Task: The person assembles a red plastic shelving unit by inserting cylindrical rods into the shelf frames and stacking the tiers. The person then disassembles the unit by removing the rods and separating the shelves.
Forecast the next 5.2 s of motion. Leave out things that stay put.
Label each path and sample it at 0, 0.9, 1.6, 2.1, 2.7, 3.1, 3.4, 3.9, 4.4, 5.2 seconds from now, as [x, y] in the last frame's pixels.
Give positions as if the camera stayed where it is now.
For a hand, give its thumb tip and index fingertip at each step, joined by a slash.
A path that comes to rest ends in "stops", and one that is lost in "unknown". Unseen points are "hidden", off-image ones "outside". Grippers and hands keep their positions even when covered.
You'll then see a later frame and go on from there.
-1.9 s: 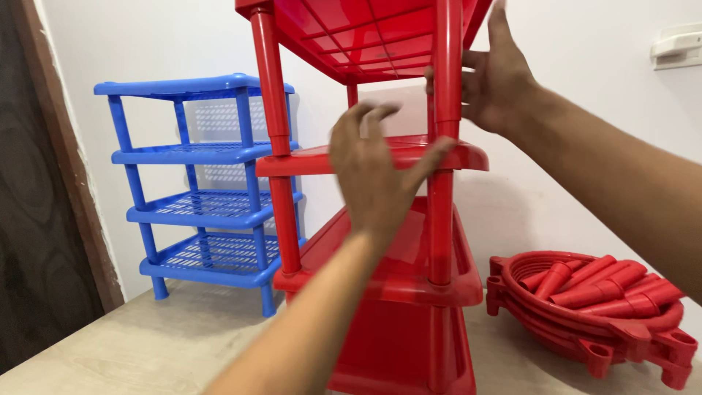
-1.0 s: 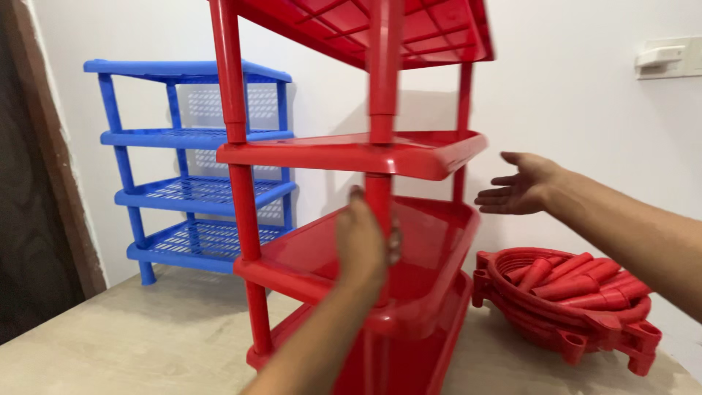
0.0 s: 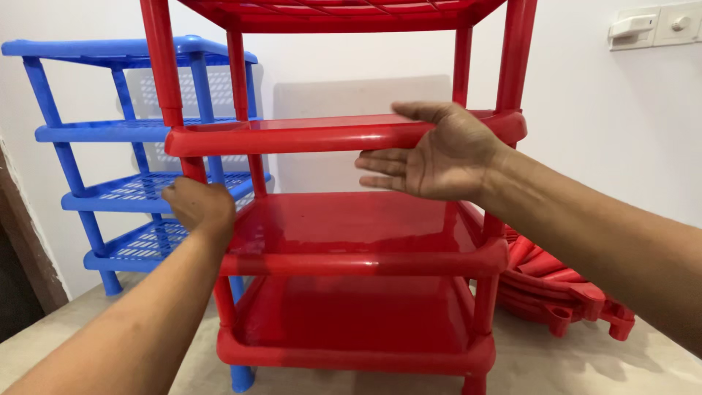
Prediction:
red three-tier plastic rack: [356, 252] [397, 242] [396, 238] [396, 238] [407, 237] [402, 248] [436, 241] [457, 240] [468, 241] [541, 242]
red plastic shelf tray: [346, 11] outside outside outside outside outside outside outside outside outside
red plastic rod: [462, 66] hidden hidden hidden hidden [485, 54] [494, 40] [514, 37] [443, 39] [429, 35]
red plastic rod: [516, 55] [514, 29] [493, 27] [503, 21] [518, 21] [477, 26] [381, 15] [303, 18] [231, 13] [232, 8]
red plastic rod: [238, 75] [293, 53] [301, 54] [294, 53] [277, 57] [263, 67] [330, 62] [383, 70] [399, 68] [405, 63]
red plastic rod: [162, 60] [204, 27] [206, 32] [198, 20] [167, 25] [135, 41] [226, 49] [294, 68] [304, 67] [322, 65]
left hand: [209, 185]/[194, 183] [542, 106]/[498, 81] [509, 111]/[469, 108] [510, 116]/[469, 119] [434, 85]/[350, 141] [391, 117]/[310, 165] [324, 121]/[314, 119] [287, 123]/[299, 129] outside [468, 122]/[415, 122]
right hand: [395, 105]/[389, 143] [481, 19]/[491, 35] [464, 24]/[483, 29] outside [535, 17]/[479, 53] [495, 52]/[486, 76] [497, 41]/[474, 59] [491, 26]/[516, 49] [424, 33]/[440, 46] [413, 33]/[415, 48]

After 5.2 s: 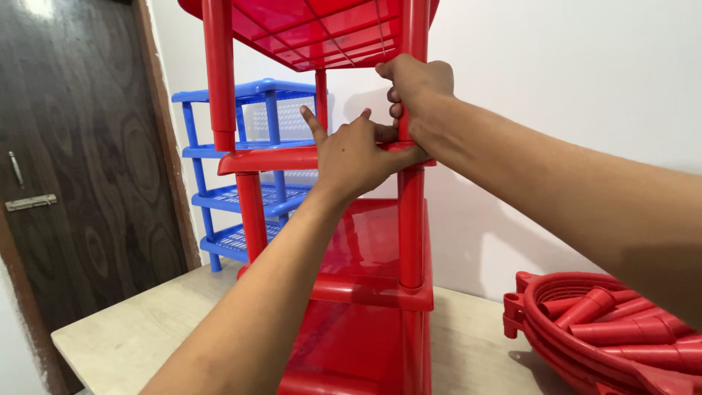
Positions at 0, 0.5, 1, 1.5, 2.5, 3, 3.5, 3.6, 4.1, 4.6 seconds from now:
red plastic shelf tray: [318, 24] [323, 21] [289, 26] [288, 37] [279, 34] [301, 30] [309, 34] [307, 34] [292, 17] outside
red plastic rod: [412, 68] [423, 63] [431, 63] [434, 63] [435, 64] [431, 62] [430, 66] [429, 66] [414, 32] [437, 32]
red plastic rod: [219, 71] [222, 70] [207, 88] [228, 92] [241, 94] [225, 86] [229, 99] [227, 96] [205, 43] [232, 67]
red plastic rod: [391, 95] [393, 93] [312, 109] [312, 106] [302, 111] [354, 103] [366, 105] [365, 104] [376, 101] [366, 65]
red plastic rod: [321, 101] [312, 102] hidden hidden [213, 138] [272, 117] [286, 122] [285, 121] [296, 117] [286, 95]
left hand: [434, 151]/[397, 150] [447, 157]/[407, 157] [451, 168]/[414, 153] [450, 169]/[404, 153] [436, 180]/[397, 149] [430, 180]/[388, 158] [430, 187]/[388, 159] [435, 184]/[393, 167] [445, 172]/[400, 157] [441, 170]/[399, 149]
right hand: [384, 70]/[390, 83] [397, 74]/[409, 77] [395, 57]/[424, 69] [402, 51]/[420, 69] [400, 66]/[437, 69] [412, 72]/[420, 79] [405, 31]/[417, 64] [394, 25]/[424, 60] outside/[393, 5] [409, 3]/[418, 13]

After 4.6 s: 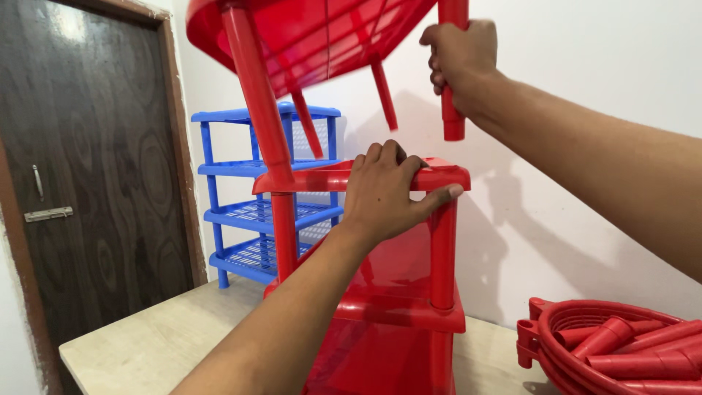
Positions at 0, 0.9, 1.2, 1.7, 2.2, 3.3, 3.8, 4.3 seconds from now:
red three-tier plastic rack: [373, 291] [330, 268] [338, 267] [340, 268] [360, 265] stops
red plastic shelf tray: [318, 33] [461, 23] [525, 41] [622, 59] outside outside outside outside
red plastic rod: [453, 66] [683, 100] outside outside outside hidden hidden hidden
red plastic rod: [259, 99] [423, 107] [454, 134] [500, 183] [594, 301] outside outside outside
red plastic rod: [384, 95] [502, 68] [538, 99] [559, 113] [640, 201] hidden [616, 299] [615, 298]
red plastic rod: [307, 123] [401, 89] [431, 114] [443, 127] [500, 207] hidden hidden outside
left hand: [458, 197]/[416, 175] [340, 181]/[329, 170] [329, 176]/[323, 180] [323, 175]/[318, 165] [330, 176]/[323, 159] outside [465, 331]/[474, 370] [534, 356]/[503, 350]
right hand: [426, 40]/[435, 48] [642, 65]/[663, 73] outside outside outside outside outside outside

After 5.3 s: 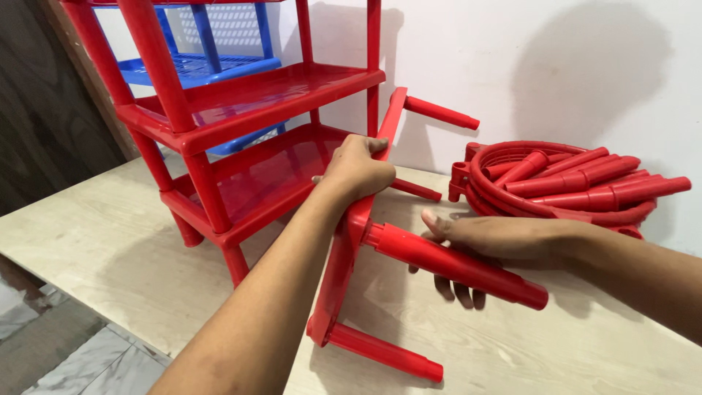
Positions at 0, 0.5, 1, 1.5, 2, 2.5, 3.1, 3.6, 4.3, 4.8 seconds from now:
red plastic shelf tray: [356, 214] [354, 211] [354, 212] [351, 215] [356, 225] [407, 94] [423, 104] [393, 117] [393, 109] [387, 80]
red plastic rod: [458, 267] [471, 296] [463, 280] [487, 248] stops
red plastic rod: [386, 352] [376, 343] [349, 345] [367, 355] [418, 366] [556, 154] outside hidden hidden hidden
red plastic rod: [442, 113] [438, 114] [440, 115] [440, 115] [423, 103] hidden hidden [453, 226] [448, 223] [445, 202]
red plastic rod: [417, 190] [412, 191] [411, 193] [414, 191] [417, 189] [422, 224] [445, 217] [443, 181] [440, 127] [430, 106]
left hand: [381, 177]/[383, 141] [373, 180]/[380, 141] [373, 183]/[376, 143] [371, 192]/[374, 143] [370, 154]/[339, 121] [342, 115]/[345, 115] [515, 31]/outside outside/[451, 2] [434, 34]/[442, 12] [415, 103]/[436, 66]
right hand: [430, 222]/[431, 273] [464, 307]/[472, 292] [486, 292]/[490, 248] [426, 300]/[424, 293] [410, 376]/[423, 351] [507, 181]/[514, 171] [583, 95]/[582, 69] [525, 80]/[542, 49] [486, 24]/[521, 95] [448, 87]/[491, 134]

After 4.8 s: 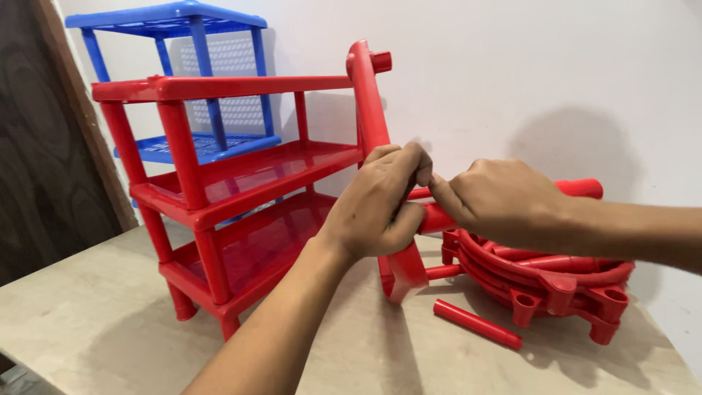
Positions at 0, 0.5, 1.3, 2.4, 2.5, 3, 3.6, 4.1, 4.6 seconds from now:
red plastic shelf tray: [382, 176] [366, 190] [361, 202] [314, 285] [311, 293] [325, 302] [318, 308] [323, 280] [332, 261]
red plastic rod: [510, 205] [523, 219] [515, 375] [493, 350] [493, 348] [482, 331] [462, 335] stops
red plastic rod: [442, 271] [444, 281] [439, 280] [405, 180] [403, 191] [414, 197] [415, 205] [413, 196] [421, 195]
red plastic rod: [419, 193] [425, 202] [416, 204] [400, 276] [391, 286] [393, 283] [383, 281] [387, 257] [394, 225]
left hand: [406, 203]/[420, 177] [362, 205]/[375, 183] [363, 190]/[313, 149] [284, 295]/[280, 285] [282, 306]/[275, 296] [285, 362]/[277, 342] outside/[227, 352] [351, 199]/[337, 205] [382, 194]/[367, 169]
right hand: [432, 185]/[472, 220] [489, 203]/[494, 181] [512, 375]/[498, 326] outside/[497, 349] outside/[497, 345] [463, 373]/[461, 325] [459, 209]/[458, 236] [413, 200]/[421, 187] [407, 178]/[413, 203]

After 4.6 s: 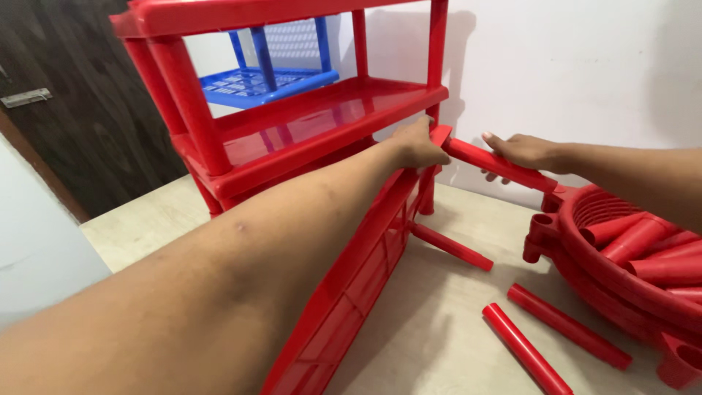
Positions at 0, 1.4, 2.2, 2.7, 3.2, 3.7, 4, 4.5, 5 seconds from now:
red plastic shelf tray: [356, 274] [340, 268] [306, 291] [255, 309] [179, 295] [194, 304] [211, 294] [226, 329] [248, 338]
red plastic rod: [501, 166] [501, 182] [547, 350] outside stops
red plastic rod: [452, 247] [466, 263] [374, 319] [320, 352] [418, 314] [424, 310] [469, 354] [558, 341] [555, 346]
left hand: [445, 163]/[427, 124] [390, 172]/[409, 141] [384, 192]/[401, 155] [360, 190]/[359, 181] [295, 131]/[302, 124] [304, 158]/[312, 152] [312, 157]/[318, 149] [360, 180]/[371, 174] [382, 201]/[393, 199]
right hand: [484, 138]/[487, 170] [471, 191]/[508, 195] [580, 371]/[585, 328] [472, 306]/[479, 292] [476, 250]/[469, 274] [467, 287]/[489, 283] [514, 331]/[500, 295] [599, 357]/[594, 316] [612, 379]/[598, 318]

